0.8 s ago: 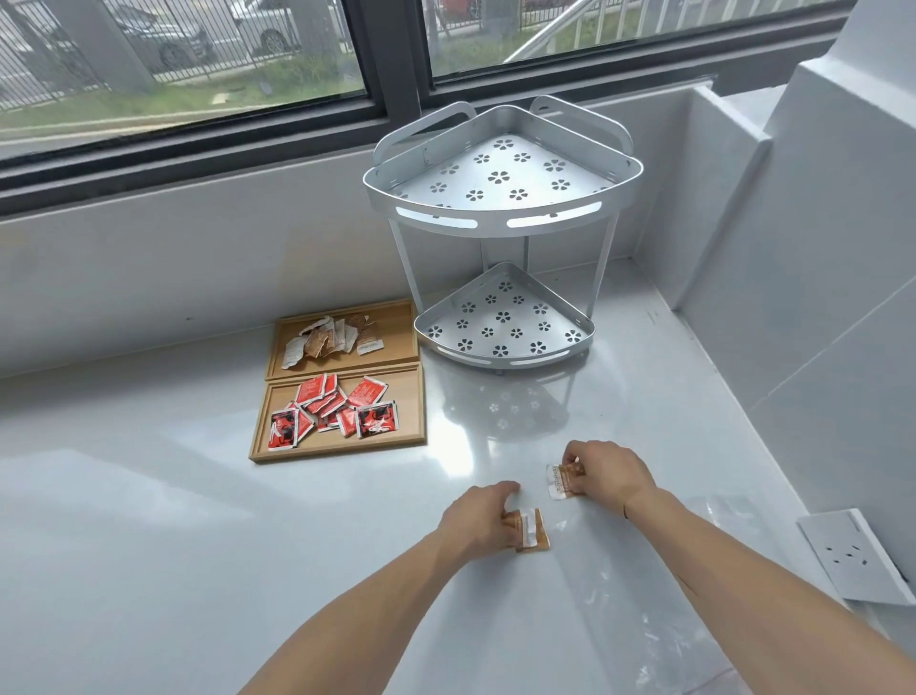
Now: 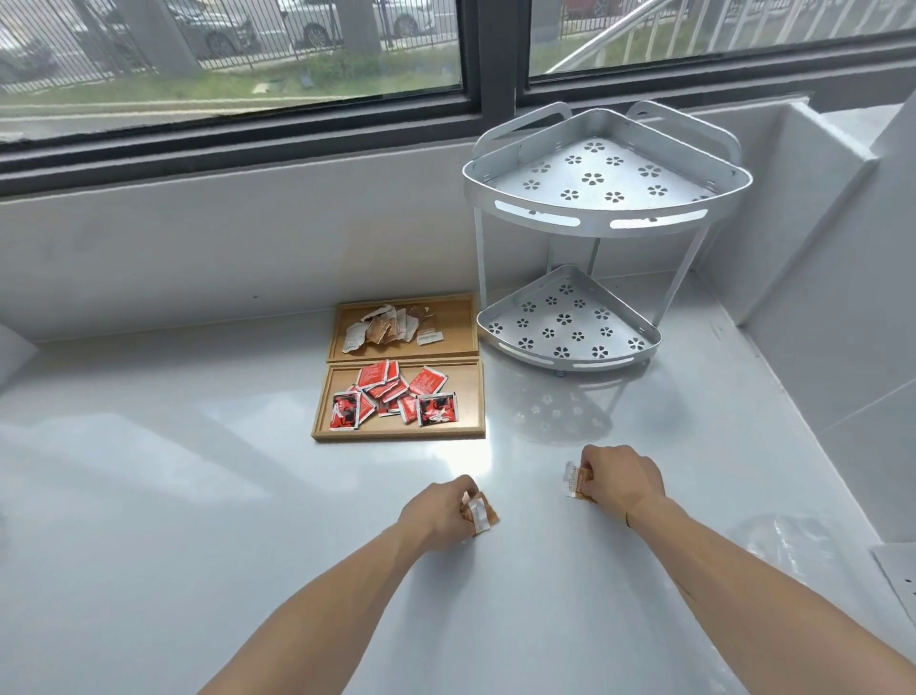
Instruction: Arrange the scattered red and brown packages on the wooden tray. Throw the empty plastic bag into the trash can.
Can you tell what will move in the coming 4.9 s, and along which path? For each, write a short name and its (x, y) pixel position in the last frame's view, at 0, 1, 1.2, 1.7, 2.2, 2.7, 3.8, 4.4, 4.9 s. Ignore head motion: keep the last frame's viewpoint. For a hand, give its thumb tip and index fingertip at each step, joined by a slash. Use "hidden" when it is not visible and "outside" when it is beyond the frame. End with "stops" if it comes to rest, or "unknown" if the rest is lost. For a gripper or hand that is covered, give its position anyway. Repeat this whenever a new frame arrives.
brown and white sachet: (479, 512) (336, 353) (340, 336) (363, 333) (357, 333) (341, 332) hidden hidden hidden
brown and white sachet: (575, 480) (429, 352) (422, 335) (417, 332) (409, 329) (401, 330) hidden hidden hidden
clear plastic zip bag: (792, 559) (792, 559) (792, 559) (792, 559) (792, 559) (792, 559) (792, 559) (792, 559) (798, 618)
left hand: (469, 523)/(471, 503) (333, 364)/(334, 357) (334, 346)/(336, 338) (362, 340)/(364, 328) (351, 348)/(349, 323) (360, 380)/(358, 365) (648, 557)/(657, 529) (706, 539)/(738, 540) (702, 561)/(716, 571)
right hand: (601, 477)/(593, 474) (444, 359)/(440, 351) (439, 337)/(434, 329) (429, 330)/(423, 324) (424, 335)/(429, 326) (434, 377)/(445, 369) outside (884, 691)/(908, 663) outside

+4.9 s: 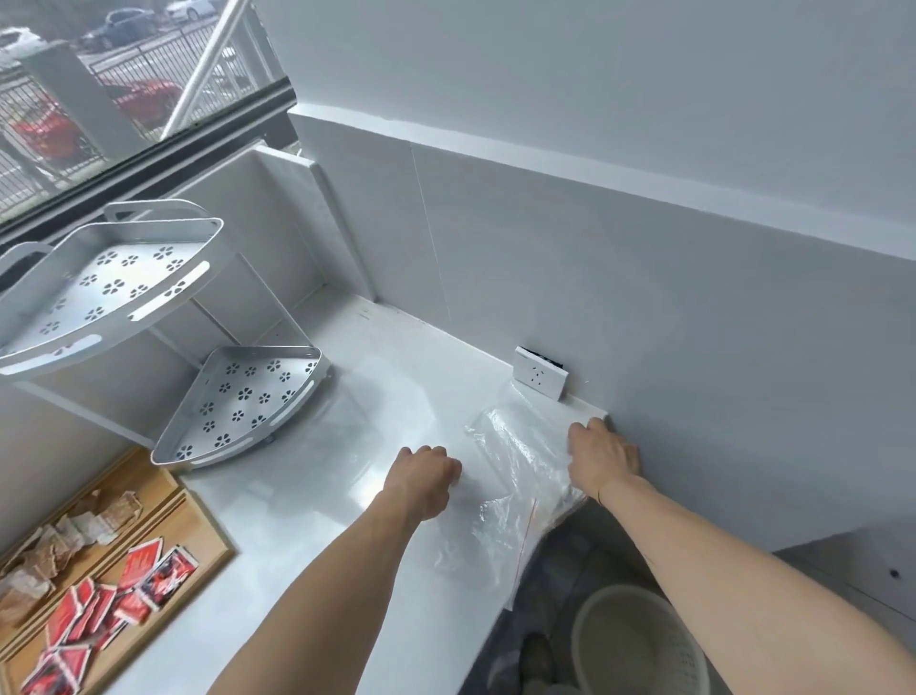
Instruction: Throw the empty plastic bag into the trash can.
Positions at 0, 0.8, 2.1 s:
clear plastic zip bag: (478, 536) (600, 649) (618, 655)
clear plastic zip bag: (527, 450) outside (657, 677)
left hand: (436, 479)/(454, 475) (579, 599)/(594, 598) (613, 630)/(619, 615)
right hand: (590, 457)/(578, 442) outside (681, 673)/(676, 658)

